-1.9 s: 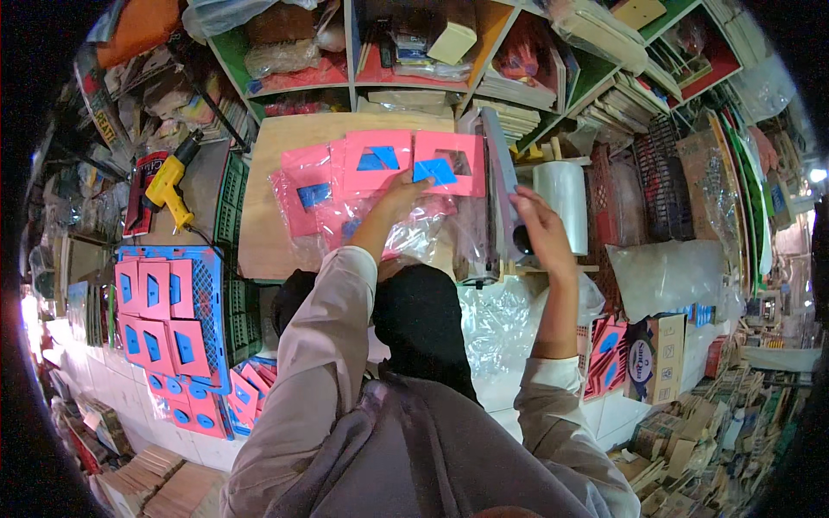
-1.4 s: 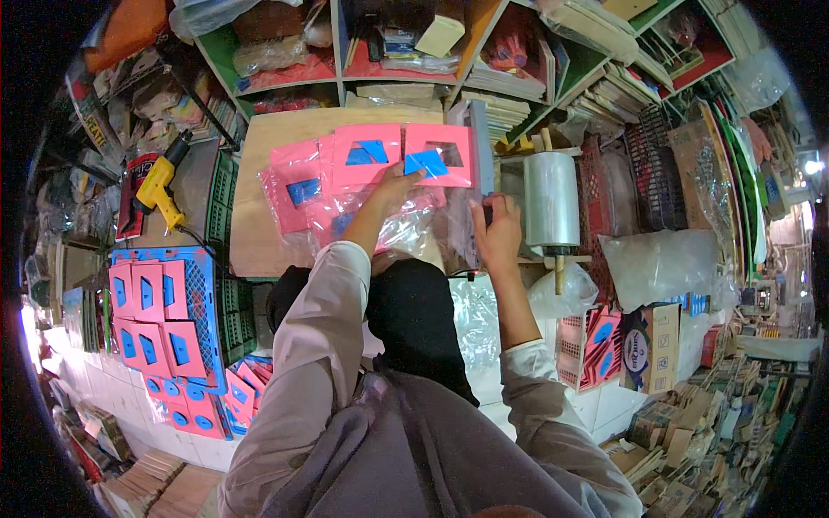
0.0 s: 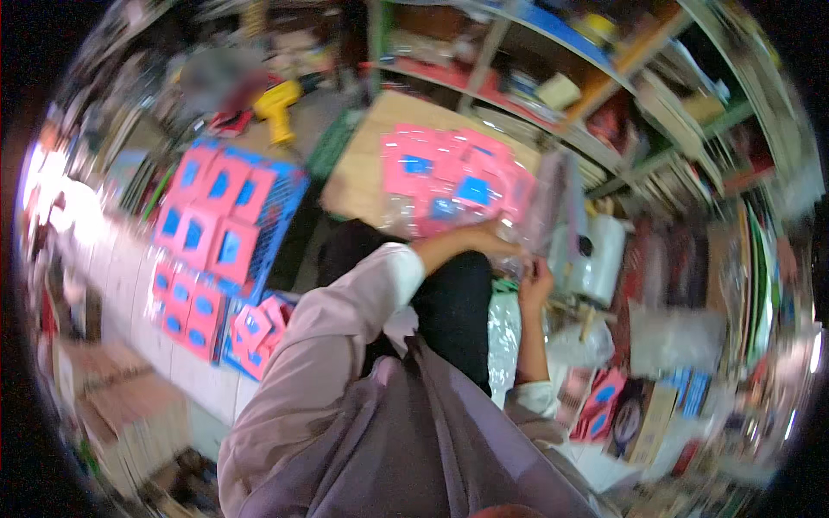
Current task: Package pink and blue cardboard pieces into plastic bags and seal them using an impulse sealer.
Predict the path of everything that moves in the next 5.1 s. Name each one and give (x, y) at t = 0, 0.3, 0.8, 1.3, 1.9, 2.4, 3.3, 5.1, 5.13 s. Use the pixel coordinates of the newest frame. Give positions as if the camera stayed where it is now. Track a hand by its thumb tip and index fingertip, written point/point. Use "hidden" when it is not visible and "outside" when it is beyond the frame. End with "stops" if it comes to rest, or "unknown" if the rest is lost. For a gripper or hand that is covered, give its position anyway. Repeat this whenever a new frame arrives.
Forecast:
pink frame card with blue trapezoid: (194, 234) (194, 234) (194, 234) (200, 242) (201, 246) (208, 250) (500, 237) (481, 158) (478, 157)
left hand: (521, 249)/(501, 209) (482, 189)/(471, 166) (439, 254)/(439, 244) (404, 277)/(407, 267) (402, 278)/(407, 267) (402, 279)/(409, 265) (473, 204)/(486, 192) (456, 161)/(459, 162) (454, 158)/(456, 160)
right hand: (527, 262)/(528, 260) (482, 191)/(483, 185) (220, 228)/(213, 215) (205, 240)/(211, 203) (202, 240)/(181, 215) (209, 243)/(199, 227) (524, 237)/(514, 230) (512, 259)/(513, 253) (522, 278)/(522, 273)

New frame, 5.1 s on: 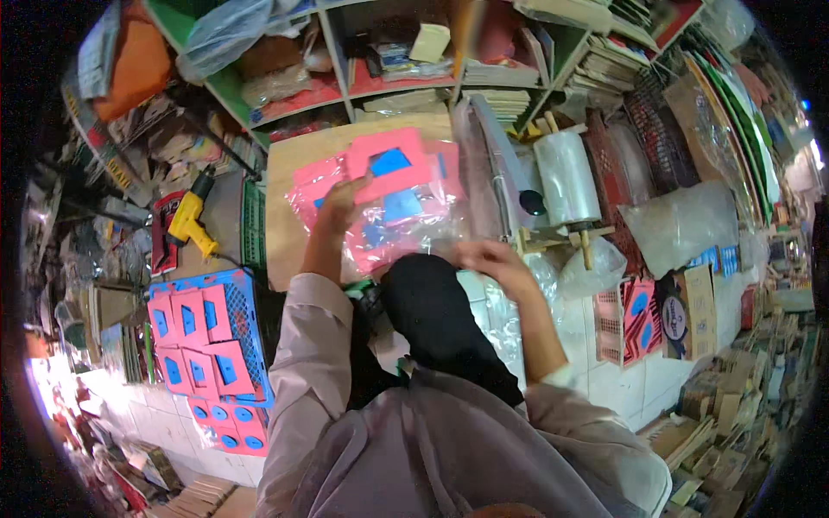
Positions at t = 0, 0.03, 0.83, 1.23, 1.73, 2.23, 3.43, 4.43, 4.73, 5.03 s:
pink frame card with blue trapezoid: (387, 162) (385, 162) (445, 159) (446, 160) (450, 159) (450, 154) (426, 154) (397, 173) stops
left hand: (366, 179)/(371, 176) (363, 176)/(368, 175) (426, 168)/(430, 165) (435, 166)/(433, 164) (439, 176)/(439, 170) (438, 169)/(437, 161) (418, 171)/(410, 160) (475, 237)/(460, 197) (380, 209)/(371, 186) (382, 251)/(381, 234)
right hand: (469, 248)/(467, 240) (490, 260)/(488, 253) (581, 223)/(591, 222) (495, 185)/(495, 168) (491, 191)/(492, 172) (523, 169)/(514, 177) (508, 196)/(511, 197) (475, 229)/(475, 230) (404, 301)/(406, 282) (230, 340)/(233, 330)

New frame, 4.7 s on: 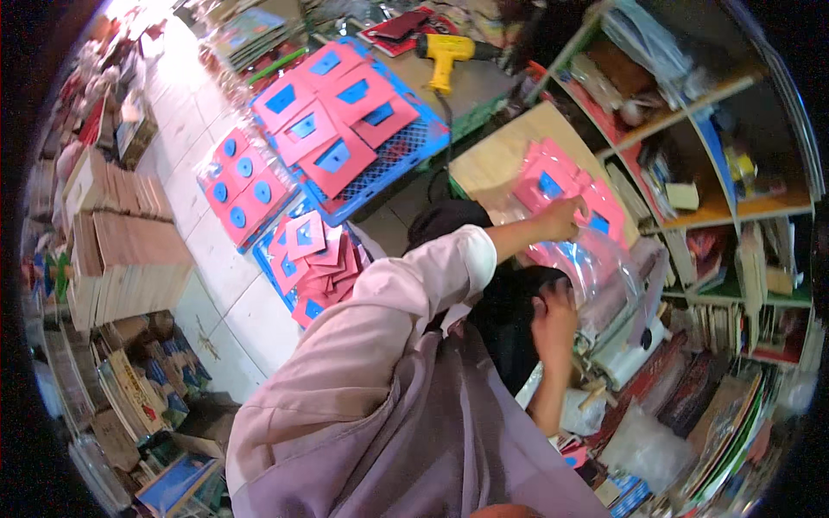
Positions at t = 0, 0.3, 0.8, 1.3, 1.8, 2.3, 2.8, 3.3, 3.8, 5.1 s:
pink frame card with blue trapezoid: (334, 158) (334, 158) (335, 161) (332, 166) (331, 172) (334, 175) (484, 165) (581, 299) (609, 246) (612, 246)
left hand: (575, 233)/(586, 215) (549, 253)/(561, 245) (520, 264)/(532, 255) (515, 264)/(527, 256) (514, 266)/(525, 258) (518, 263)/(529, 255) (571, 243)/(581, 236) (564, 252)/(592, 237) (569, 271)/(605, 256) (590, 229)/(597, 223)
right hand: (536, 296)/(547, 288) (410, 155)/(418, 153) (337, 165)/(363, 133) (340, 172)/(361, 138) (330, 172)/(357, 139) (342, 163)/(361, 142) (519, 173)/(522, 144) (597, 314)/(593, 308) (601, 265)/(602, 263) (593, 250)/(593, 247)

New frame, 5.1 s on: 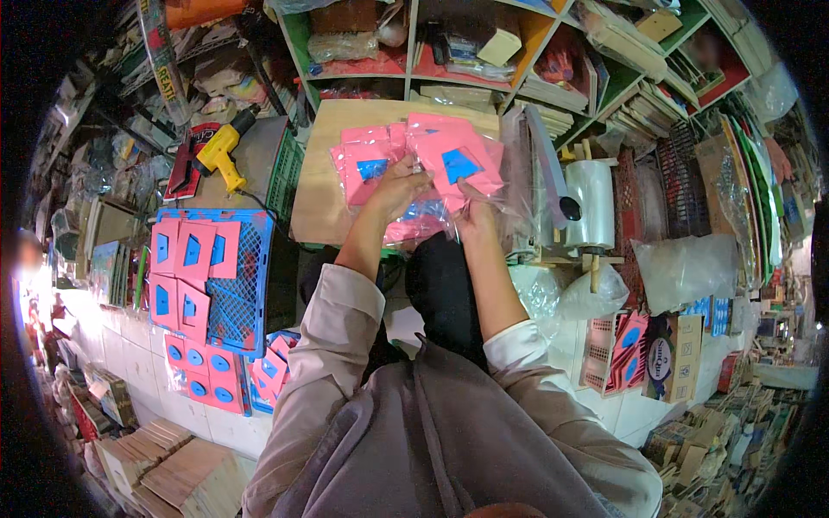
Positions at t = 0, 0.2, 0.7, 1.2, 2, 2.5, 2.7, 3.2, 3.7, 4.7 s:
pink frame card with blue trapezoid: (459, 164) (450, 161) (440, 155) (424, 139) (490, 152) (492, 151) (494, 149) (495, 149) (497, 142) (456, 175)
left hand: (430, 169)/(433, 157) (427, 170)/(429, 163) (422, 164)/(423, 162) (402, 139)/(410, 141) (471, 165)/(469, 157) (479, 163)/(473, 152) (481, 162)/(474, 151) (484, 162)/(477, 150) (489, 155)/(479, 142) (375, 166)/(357, 144)
right hand: (456, 179)/(457, 175) (453, 176)/(451, 171) (434, 175)/(430, 170) (547, 246)/(542, 252) (596, 222)/(609, 216) (559, 222)/(559, 212) (567, 193)/(559, 186) (526, 201)/(537, 201) (522, 196)/(541, 186) (558, 230)/(557, 232)

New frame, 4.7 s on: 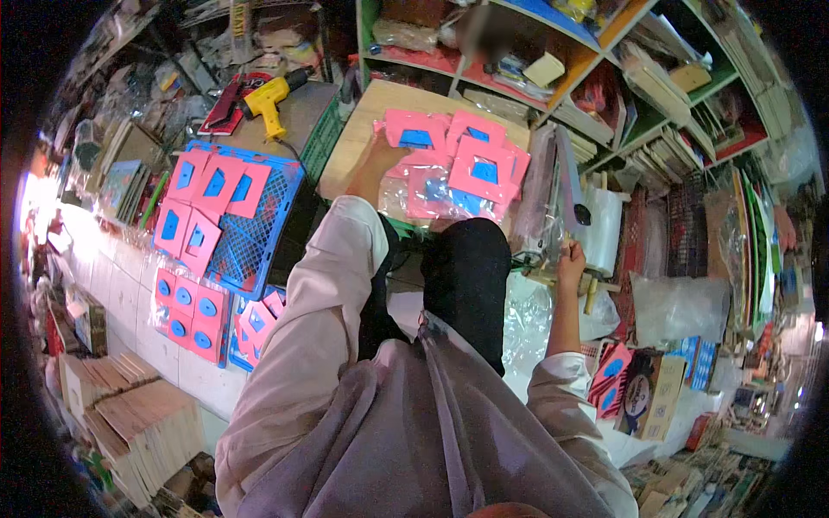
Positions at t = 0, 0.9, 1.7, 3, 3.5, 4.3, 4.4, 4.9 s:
pink frame card with blue trapezoid: (170, 225) (170, 225) (170, 225) (175, 227) (205, 236) (406, 318) stops
left hand: (411, 148)/(398, 125) (399, 162)/(378, 147) (248, 259)/(230, 257) (174, 231)/(173, 247) (202, 247)/(202, 247) (211, 239)/(200, 221) (210, 242)/(197, 220) (212, 242)/(199, 230)
right hand: (565, 244)/(564, 246) (593, 312)/(595, 310) (441, 301)/(478, 254) (432, 293)/(470, 247) (423, 288)/(462, 237) (433, 317)/(436, 271) (434, 316)/(437, 270) (438, 309)/(443, 265)

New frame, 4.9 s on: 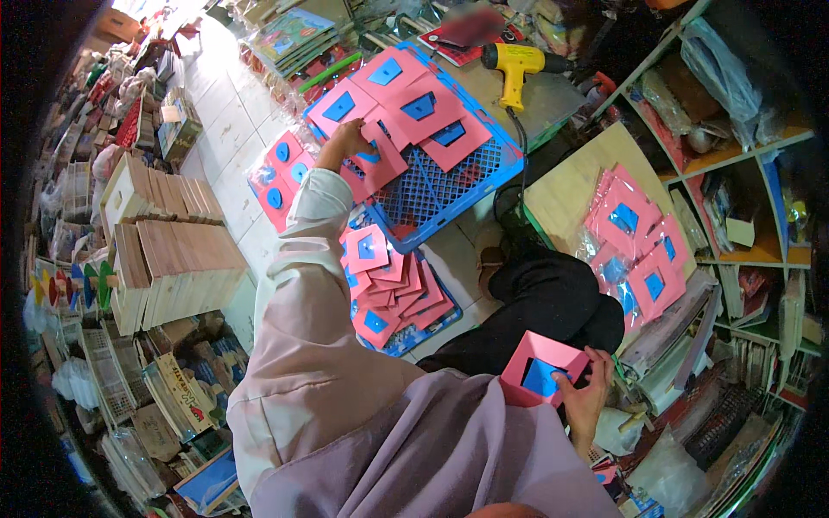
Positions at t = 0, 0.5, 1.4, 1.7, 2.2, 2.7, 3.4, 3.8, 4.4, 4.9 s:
pink frame card with blue trapezoid: (543, 373) (548, 379) (553, 395) stops
pink frame card with blue trapezoid: (370, 153) (366, 142) (586, 364) (590, 365) (601, 368) (601, 368) (601, 368) (601, 368) (582, 351) (599, 331)
clear plastic sleeve: hidden hidden hidden hidden hidden hidden (660, 352) (657, 305) (644, 306) (650, 309)
left hand: (373, 152)/(365, 130) (372, 140)/(362, 120) (537, 362)/(547, 342) (543, 354)/(552, 332) (525, 306)/(534, 272) (533, 260)/(541, 221) (645, 348)/(652, 342) (651, 277)/(655, 265) (626, 284)/(627, 278) (630, 285)/(628, 276)
right hand: (560, 380)/(590, 350) (574, 382)/(605, 360) (595, 348)/(609, 331) (594, 353)/(611, 337) (617, 382)/(612, 381) (591, 359)/(592, 360) (634, 361)/(638, 359) (638, 359)/(646, 356) (584, 375)/(590, 380) (613, 343)/(621, 343)

